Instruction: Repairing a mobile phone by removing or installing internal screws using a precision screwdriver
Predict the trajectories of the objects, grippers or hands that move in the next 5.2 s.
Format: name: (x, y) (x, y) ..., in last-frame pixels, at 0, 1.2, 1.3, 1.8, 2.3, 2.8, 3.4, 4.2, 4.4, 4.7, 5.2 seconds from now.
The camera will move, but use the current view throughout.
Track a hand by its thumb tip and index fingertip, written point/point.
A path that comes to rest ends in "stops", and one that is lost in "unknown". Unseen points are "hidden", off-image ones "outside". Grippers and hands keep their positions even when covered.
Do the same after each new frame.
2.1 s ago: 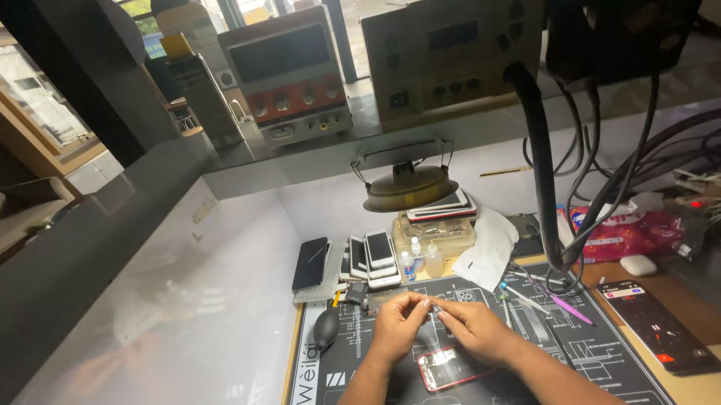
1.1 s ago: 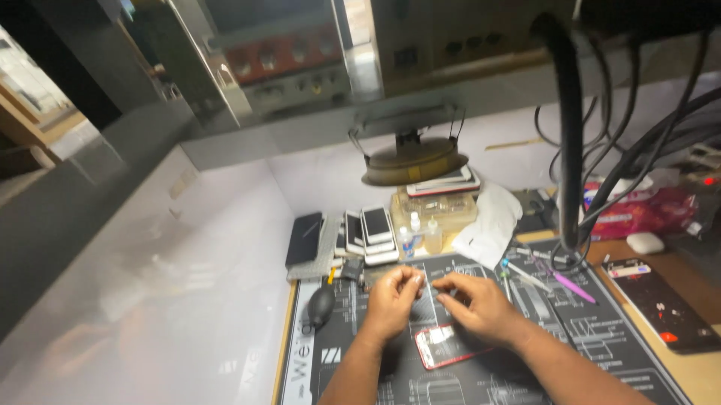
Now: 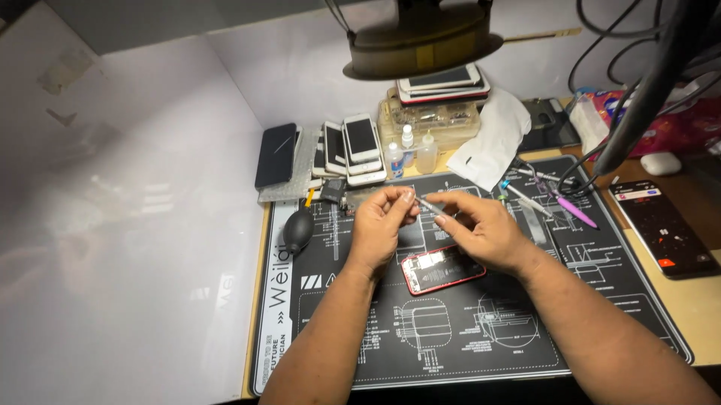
silver precision screwdriver with red cap: (437, 210) (473, 183) (472, 185) (472, 185) (473, 185) (474, 184) (475, 184) (469, 190) (472, 187) (469, 191) (468, 192)
left hand: (409, 195)/(412, 191) (384, 185)/(386, 183) (385, 186)/(387, 184) (386, 189)/(388, 188) (388, 191)/(390, 190) (389, 190)/(391, 190) (389, 191)/(391, 190) (389, 191)/(391, 190) (390, 192)/(392, 190) (417, 223)/(418, 210) (420, 221)/(421, 214)
right hand: (440, 214)/(427, 197) (465, 190)/(463, 184) (464, 191)/(462, 185) (461, 191)/(459, 186) (462, 192)/(459, 187) (461, 192)/(460, 187) (462, 192)/(461, 188) (460, 201)/(459, 196) (460, 197)/(458, 191) (455, 196)/(453, 192) (453, 201)/(452, 195)

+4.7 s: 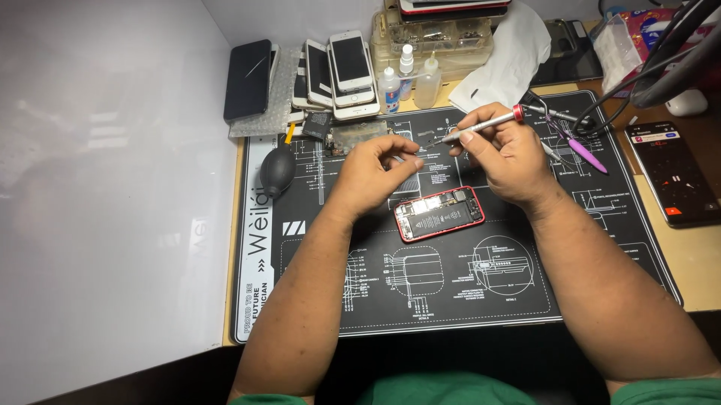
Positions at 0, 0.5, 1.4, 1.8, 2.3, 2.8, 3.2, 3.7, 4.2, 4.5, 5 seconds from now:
silver precision screwdriver with red cap: (479, 127) (477, 129) (501, 115) (458, 144) (451, 152) (478, 129) (481, 127) (480, 128) (493, 123) stops
left hand: (415, 164)/(416, 149) (418, 162)/(420, 154) (415, 151)/(410, 154) (357, 120)/(360, 127) (374, 127)/(380, 132) (426, 169)/(427, 154) (424, 164)/(425, 163) (424, 163)/(426, 161) (427, 156)/(428, 152) stops
right hand: (462, 133)/(459, 129) (459, 140)/(458, 132) (490, 117)/(488, 120) (446, 152)/(444, 151) (438, 161)/(435, 160) (463, 129)/(463, 132) (468, 127)/(466, 129) (466, 130)/(465, 129) (486, 123)/(482, 121) (478, 127)/(477, 124) (474, 128)/(473, 124)

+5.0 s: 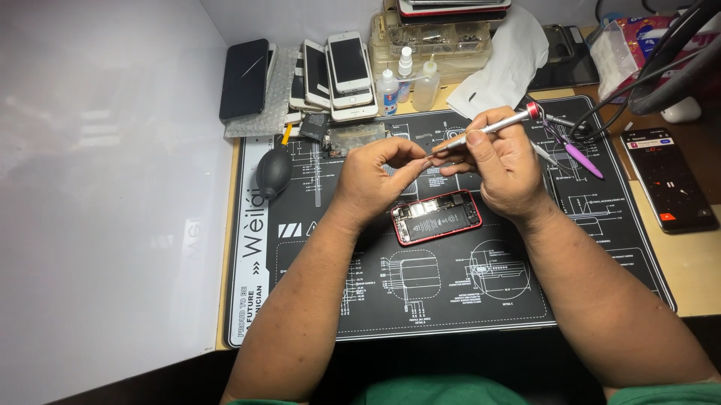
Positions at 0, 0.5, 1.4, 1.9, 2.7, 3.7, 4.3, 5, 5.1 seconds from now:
silver precision screwdriver with red cap: (488, 130) (453, 160) (449, 167) (438, 179) (444, 175) (442, 176) (452, 160) (500, 111) (498, 111)
left hand: (426, 164)/(426, 157) (407, 192)/(410, 187) (411, 212)/(410, 205) (413, 212)/(411, 205) (412, 212)/(412, 205) (411, 212)/(411, 205) (411, 209)/(412, 205) (366, 117)/(368, 141) (359, 122)/(356, 109)
right hand: (473, 132)/(472, 128) (441, 171)/(439, 164) (441, 180)/(443, 173) (433, 189)/(436, 185) (442, 170)/(427, 136) (445, 168)/(425, 133) (449, 173)/(446, 115) (480, 127)/(490, 106) (477, 124)/(482, 109)

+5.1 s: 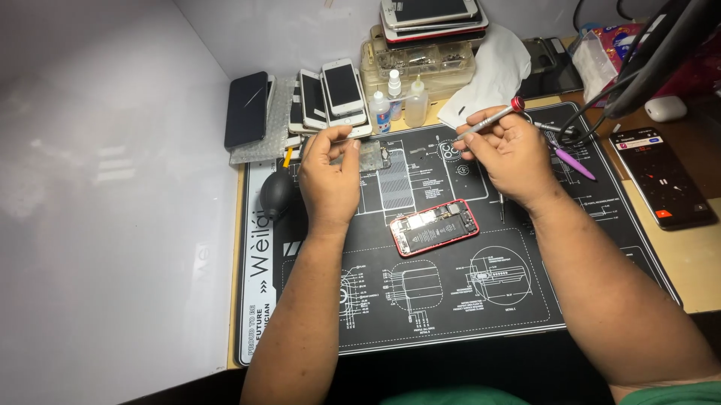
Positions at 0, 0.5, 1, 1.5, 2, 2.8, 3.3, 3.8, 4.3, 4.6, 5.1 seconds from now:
silver precision screwdriver with red cap: (486, 124) (494, 125) (482, 133) (474, 139) (474, 137) (470, 143) (473, 143) (473, 147) (476, 147) (445, 190) (442, 195)
left hand: (354, 143)/(351, 131) (355, 137)/(355, 145) (357, 140)/(361, 142) (364, 142)/(366, 144) (410, 180)/(412, 161) (426, 179)/(423, 174) (427, 180)/(424, 175) (427, 181)/(422, 174) (406, 178)/(406, 167) (389, 184)/(391, 181) (395, 192)/(397, 189)
right hand: (467, 137)/(470, 123) (481, 136)/(482, 128) (470, 145)/(469, 134) (466, 149)/(463, 137) (456, 147)/(456, 139) (453, 146)/(455, 146) (455, 148)/(455, 147) (453, 154)/(456, 148) (454, 156)/(458, 148) (428, 204)/(431, 200) (429, 207)/(435, 202)

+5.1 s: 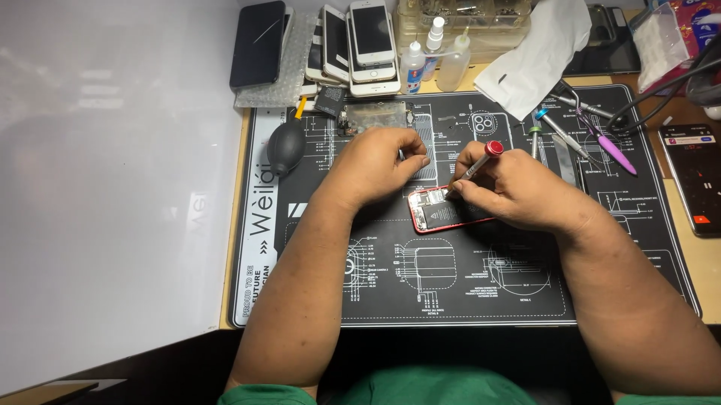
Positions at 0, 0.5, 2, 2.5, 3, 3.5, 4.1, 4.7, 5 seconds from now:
silver precision screwdriver with red cap: (473, 170) (465, 176) (461, 177) (458, 175) (455, 167) (457, 175) stops
right hand: (457, 182)/(464, 178) (449, 188)/(455, 181) (447, 194)/(457, 186) (446, 190)/(453, 183) (450, 188)/(440, 130) (456, 178)/(441, 142) (457, 171)/(440, 130) (455, 171)/(436, 142) (454, 172)/(437, 144)

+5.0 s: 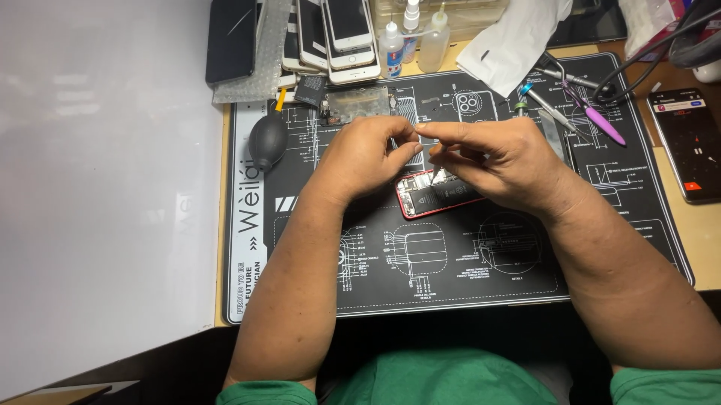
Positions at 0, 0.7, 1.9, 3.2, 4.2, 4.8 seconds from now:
silver precision screwdriver with red cap: (442, 158) (514, 92) (508, 102) (502, 109) (506, 107) (520, 105)
left hand: (412, 149)/(414, 147) (387, 94)/(382, 102) (426, 217)/(421, 177) (434, 224)/(434, 164) (429, 216)/(447, 158) (316, 85)/(311, 99)
right hand: (437, 156)/(417, 128) (505, 92)/(537, 25) (494, 104)/(497, 61) (493, 115)/(481, 90) (496, 111)/(484, 87) (516, 97)/(496, 71)

